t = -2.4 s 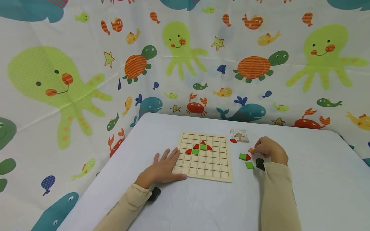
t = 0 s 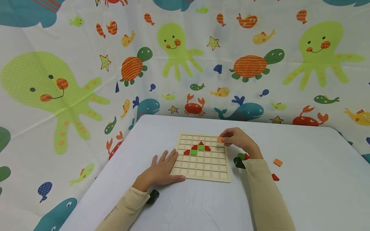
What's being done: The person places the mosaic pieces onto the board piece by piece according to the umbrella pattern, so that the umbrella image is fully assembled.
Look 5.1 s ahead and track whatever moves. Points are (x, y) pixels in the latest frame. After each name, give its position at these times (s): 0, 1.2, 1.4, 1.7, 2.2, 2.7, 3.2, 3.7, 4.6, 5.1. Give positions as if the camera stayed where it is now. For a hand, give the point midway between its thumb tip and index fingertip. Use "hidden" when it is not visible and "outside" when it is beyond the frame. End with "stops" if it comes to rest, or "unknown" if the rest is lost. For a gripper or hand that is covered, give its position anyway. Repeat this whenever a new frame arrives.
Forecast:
orange square tile: (220, 140) (202, 151) stops
green square tile: (241, 156) (241, 156) (241, 156) (241, 156) (241, 156) (241, 156) (241, 156) (241, 156) (240, 155) (235, 148)
right hand: (218, 139) (199, 150) (199, 151) (199, 152) (198, 152) (202, 148) (215, 144) (224, 139) (237, 157) (232, 148)

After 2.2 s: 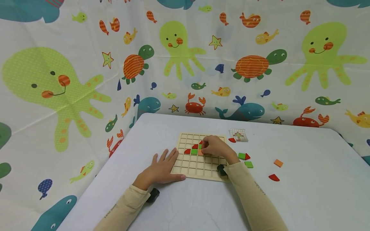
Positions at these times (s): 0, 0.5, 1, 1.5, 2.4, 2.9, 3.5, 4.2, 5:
green square tile: (242, 156) (242, 156) (242, 156) (242, 156) (241, 155) (236, 147) (221, 144) (209, 151) (208, 153)
right hand: (199, 151) (203, 147) (216, 143) (225, 139) (238, 157) (233, 148) (218, 143) (206, 149) (205, 150)

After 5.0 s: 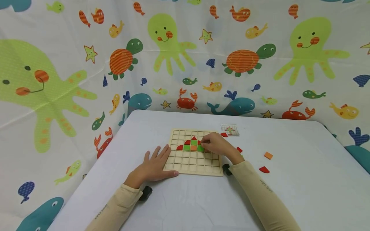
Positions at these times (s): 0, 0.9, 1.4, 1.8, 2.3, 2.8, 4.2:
red quarter-circle tile: (239, 150) (239, 150) (239, 150) (239, 150) (239, 150) (239, 150) (234, 141)
right hand: (197, 146) (199, 144) (219, 136) (241, 138) (258, 145) (238, 147) (228, 141)

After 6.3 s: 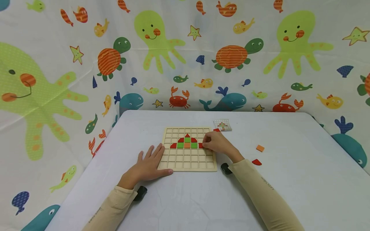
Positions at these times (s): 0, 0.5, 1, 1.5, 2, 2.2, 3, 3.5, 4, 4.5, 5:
right hand: (200, 145) (199, 144) (199, 143) (200, 145) (209, 137) (214, 135) (243, 149) (253, 163) (247, 159) (230, 154) (230, 153)

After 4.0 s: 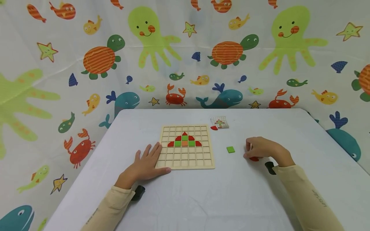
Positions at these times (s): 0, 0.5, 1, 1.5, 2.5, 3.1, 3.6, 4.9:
green square tile: (231, 150) (230, 148) (230, 149) (207, 141) (184, 150) stops
right hand: (243, 156) (227, 151) (227, 150) (205, 140) (181, 148) (181, 151) (181, 152) (249, 143)

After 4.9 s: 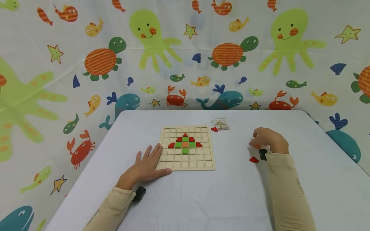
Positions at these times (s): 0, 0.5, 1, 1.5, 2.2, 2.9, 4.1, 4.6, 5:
orange square tile: (257, 146) (255, 144) (250, 140) (248, 139) (231, 135) (204, 139) (186, 156) stops
right hand: (250, 143) (255, 148) (248, 143) (244, 141) (228, 133) (200, 138) (182, 156) stops

